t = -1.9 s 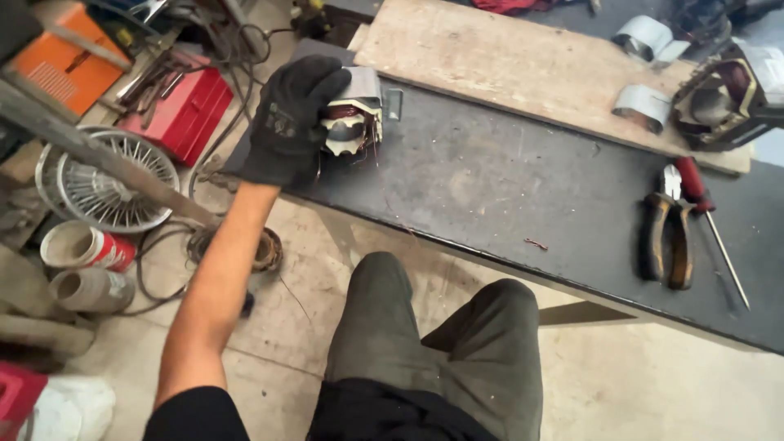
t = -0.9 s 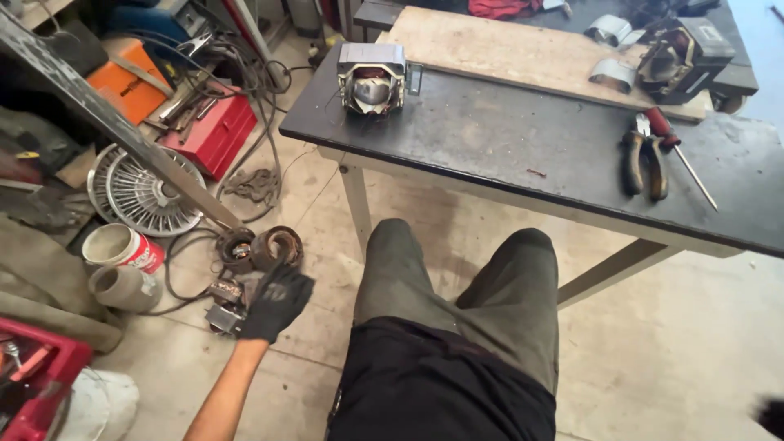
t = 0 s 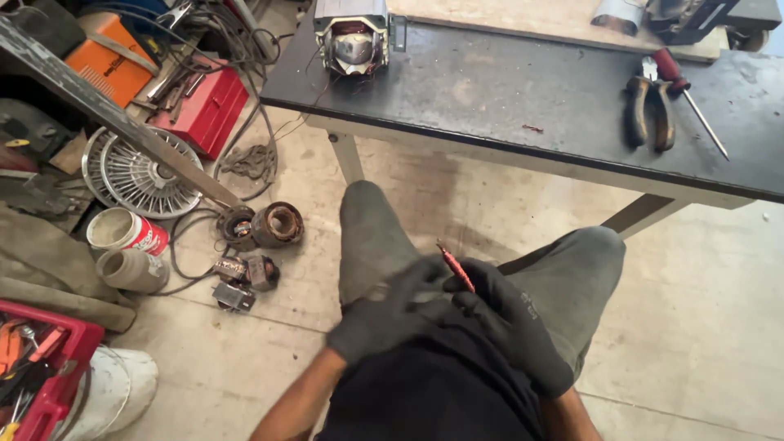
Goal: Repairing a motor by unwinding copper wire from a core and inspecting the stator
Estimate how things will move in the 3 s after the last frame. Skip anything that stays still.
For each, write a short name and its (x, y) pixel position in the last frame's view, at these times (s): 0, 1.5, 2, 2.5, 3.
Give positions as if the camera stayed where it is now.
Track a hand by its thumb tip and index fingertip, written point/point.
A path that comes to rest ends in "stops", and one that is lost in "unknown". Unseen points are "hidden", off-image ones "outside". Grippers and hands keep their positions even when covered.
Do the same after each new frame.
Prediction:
wound copper wire bundle: (457, 268) (451, 281) (469, 284) (495, 318) (495, 296)
left hand: (442, 298)/(444, 262) (462, 305)/(471, 276) (478, 317)/(493, 312) (480, 332)/(480, 340) (475, 330)/(479, 315)
right hand: (463, 293)/(452, 265) (493, 314)/(490, 297) (491, 341)/(505, 363) (498, 359)/(484, 318) (539, 291)/(533, 240)

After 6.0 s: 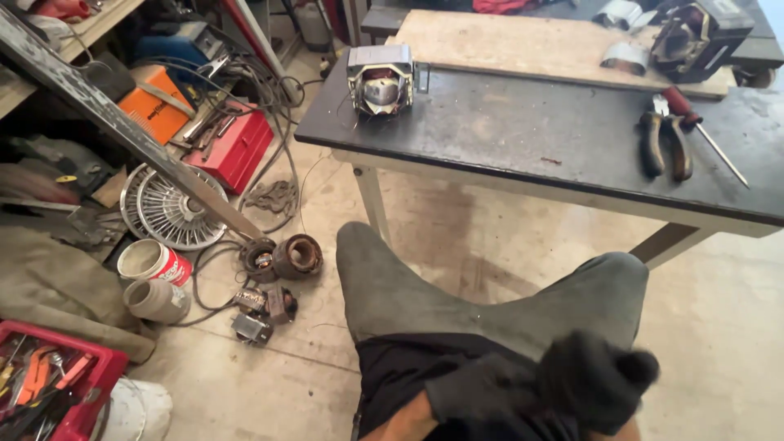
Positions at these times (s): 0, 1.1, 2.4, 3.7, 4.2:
wound copper wire bundle: hidden hidden (554, 349) (549, 373) hidden
left hand: (538, 399)/(535, 400) (545, 401)/(545, 402) (535, 365)/(537, 370) (535, 376)/(543, 386) (538, 370)/(539, 377)
right hand: (590, 324)/(599, 358) (606, 324)/(608, 369) (591, 304)/(582, 318) (623, 310)/(613, 345) (606, 303)/(597, 336)

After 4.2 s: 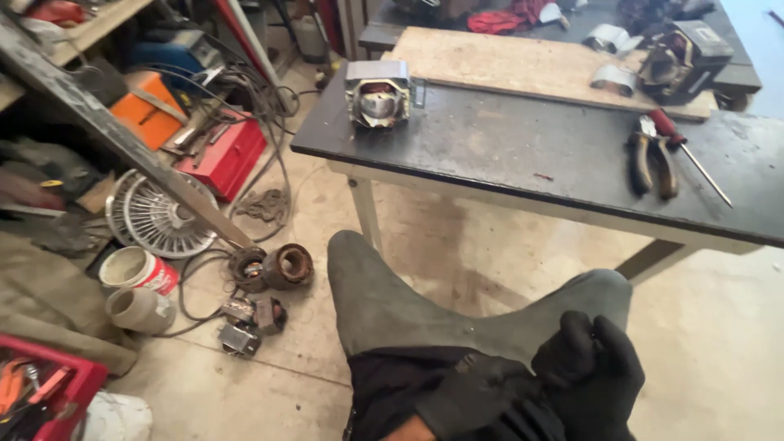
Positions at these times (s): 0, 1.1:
left hand: (529, 386)/(531, 393) (525, 363)/(527, 373)
right hand: (598, 320)/(589, 353) (597, 304)/(592, 339)

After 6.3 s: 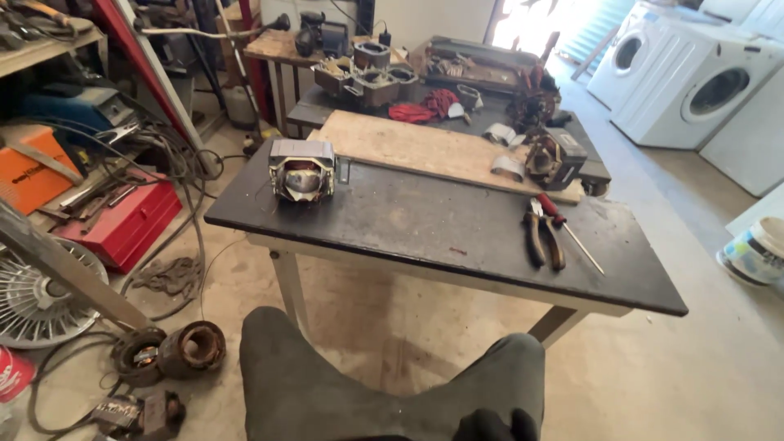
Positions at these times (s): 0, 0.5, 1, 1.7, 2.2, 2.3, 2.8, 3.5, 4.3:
wound copper wire bundle: hidden hidden hidden (436, 398) (399, 384) (393, 380) (400, 391) (407, 389) (410, 394)

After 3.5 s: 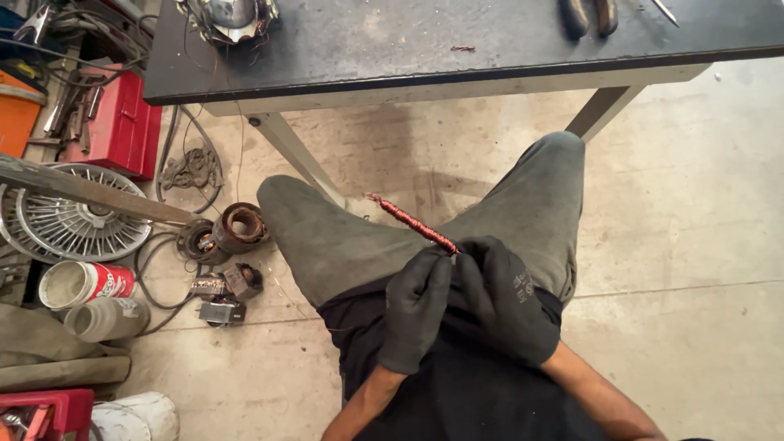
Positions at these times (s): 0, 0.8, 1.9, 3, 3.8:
wound copper wire bundle: (416, 225) (422, 229) (428, 242) stops
right hand: (459, 260)/(460, 245) (463, 260)/(467, 278) (476, 275)/(463, 289) (468, 274)/(473, 316) (467, 266)/(447, 280)

